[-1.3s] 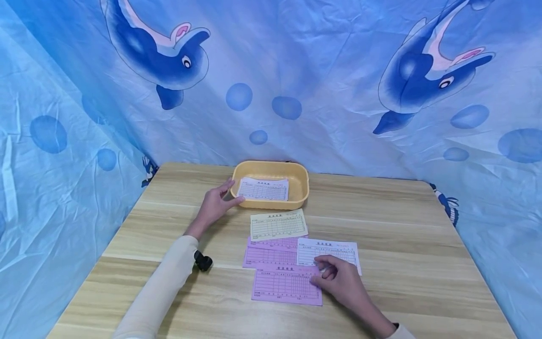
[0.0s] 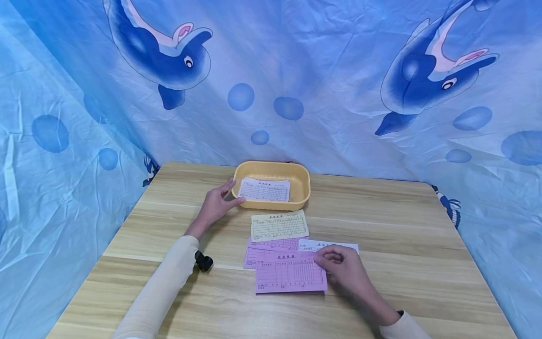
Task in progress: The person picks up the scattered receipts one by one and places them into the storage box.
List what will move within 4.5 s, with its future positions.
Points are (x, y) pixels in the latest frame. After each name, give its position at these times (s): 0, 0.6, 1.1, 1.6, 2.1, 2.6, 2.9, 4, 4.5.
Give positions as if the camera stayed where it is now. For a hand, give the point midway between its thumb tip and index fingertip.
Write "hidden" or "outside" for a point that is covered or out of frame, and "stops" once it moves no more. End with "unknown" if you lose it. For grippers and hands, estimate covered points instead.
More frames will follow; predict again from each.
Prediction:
pink receipt: (291, 272) (291, 252) (292, 224) (283, 198) (277, 182) (268, 182) (266, 185) (265, 191) (265, 191)
right hand: (312, 261) (313, 239) (316, 214) (306, 188) (296, 174) (285, 174) (281, 176) (292, 173) (321, 195)

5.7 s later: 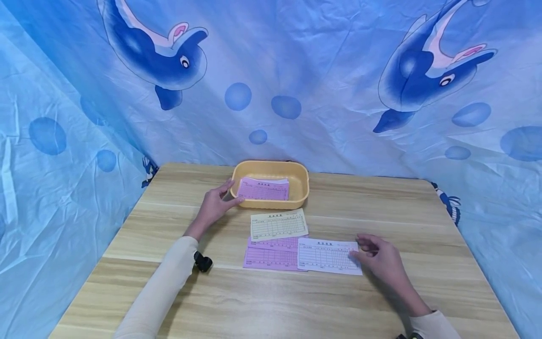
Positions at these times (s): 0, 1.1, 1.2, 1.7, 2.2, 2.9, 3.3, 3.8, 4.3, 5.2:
white receipt: (329, 256) (329, 254) (329, 253) (325, 233) (317, 210) (295, 182) (280, 175) (269, 177) (262, 182) (262, 190)
right hand: (351, 246) (350, 251) (350, 250) (347, 234) (339, 208) (315, 177) (300, 171) (285, 172) (276, 175) (282, 175)

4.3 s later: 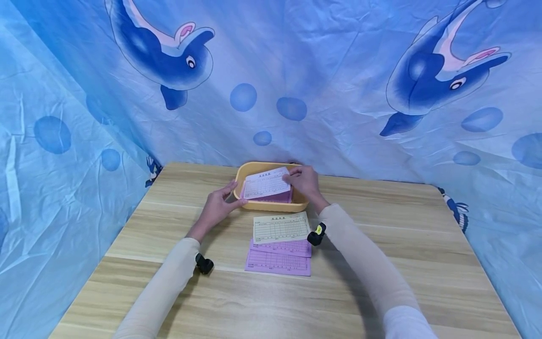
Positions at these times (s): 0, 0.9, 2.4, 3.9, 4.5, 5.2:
right hand: (280, 177) (286, 177) (303, 217) (301, 222) (305, 220) (306, 216)

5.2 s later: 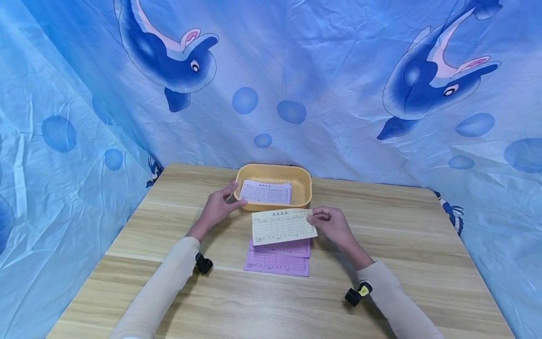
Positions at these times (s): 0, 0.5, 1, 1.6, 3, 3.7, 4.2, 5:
yellow receipt: (284, 226) (284, 213) (280, 193) (274, 177) (266, 193) stops
right hand: (305, 217) (305, 206) (302, 187) (295, 174) (280, 182) (297, 189) (304, 217) (303, 234)

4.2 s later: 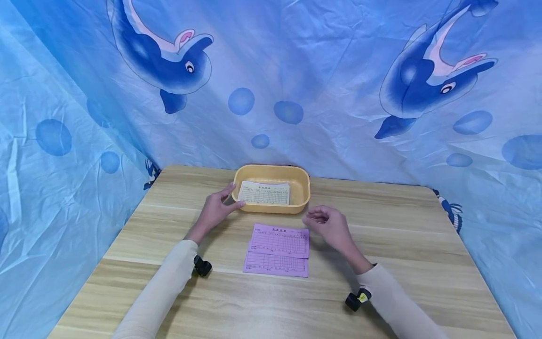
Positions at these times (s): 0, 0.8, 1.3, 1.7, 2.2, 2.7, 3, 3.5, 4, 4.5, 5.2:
pink receipt: (279, 241) (279, 241) (278, 239) (280, 239) (280, 238) (281, 231) (281, 223) (280, 208) (279, 191) (274, 179) (265, 186)
right hand: (302, 218) (301, 234) (299, 236) (299, 237) (300, 235) (303, 226) (304, 219) (302, 203) (300, 187) (294, 176) (281, 180)

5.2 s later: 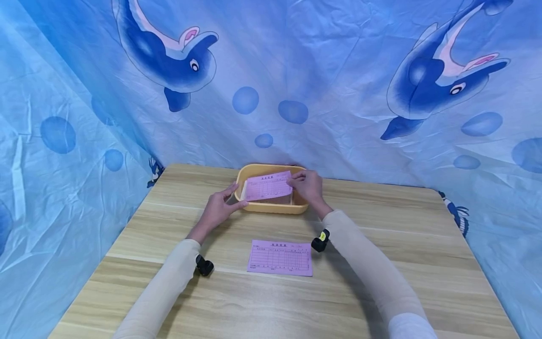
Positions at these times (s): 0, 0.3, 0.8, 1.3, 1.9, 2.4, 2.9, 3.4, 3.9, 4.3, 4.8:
pink receipt: (280, 258) (280, 258) (280, 258) (280, 258) (280, 258) (280, 258) (281, 255) (280, 255) (280, 252) (283, 250) (284, 238)
right hand: (285, 181) (282, 182) (287, 176) (298, 190) (304, 230) (301, 246) (301, 250) (301, 249) (301, 245) (303, 238) (305, 225)

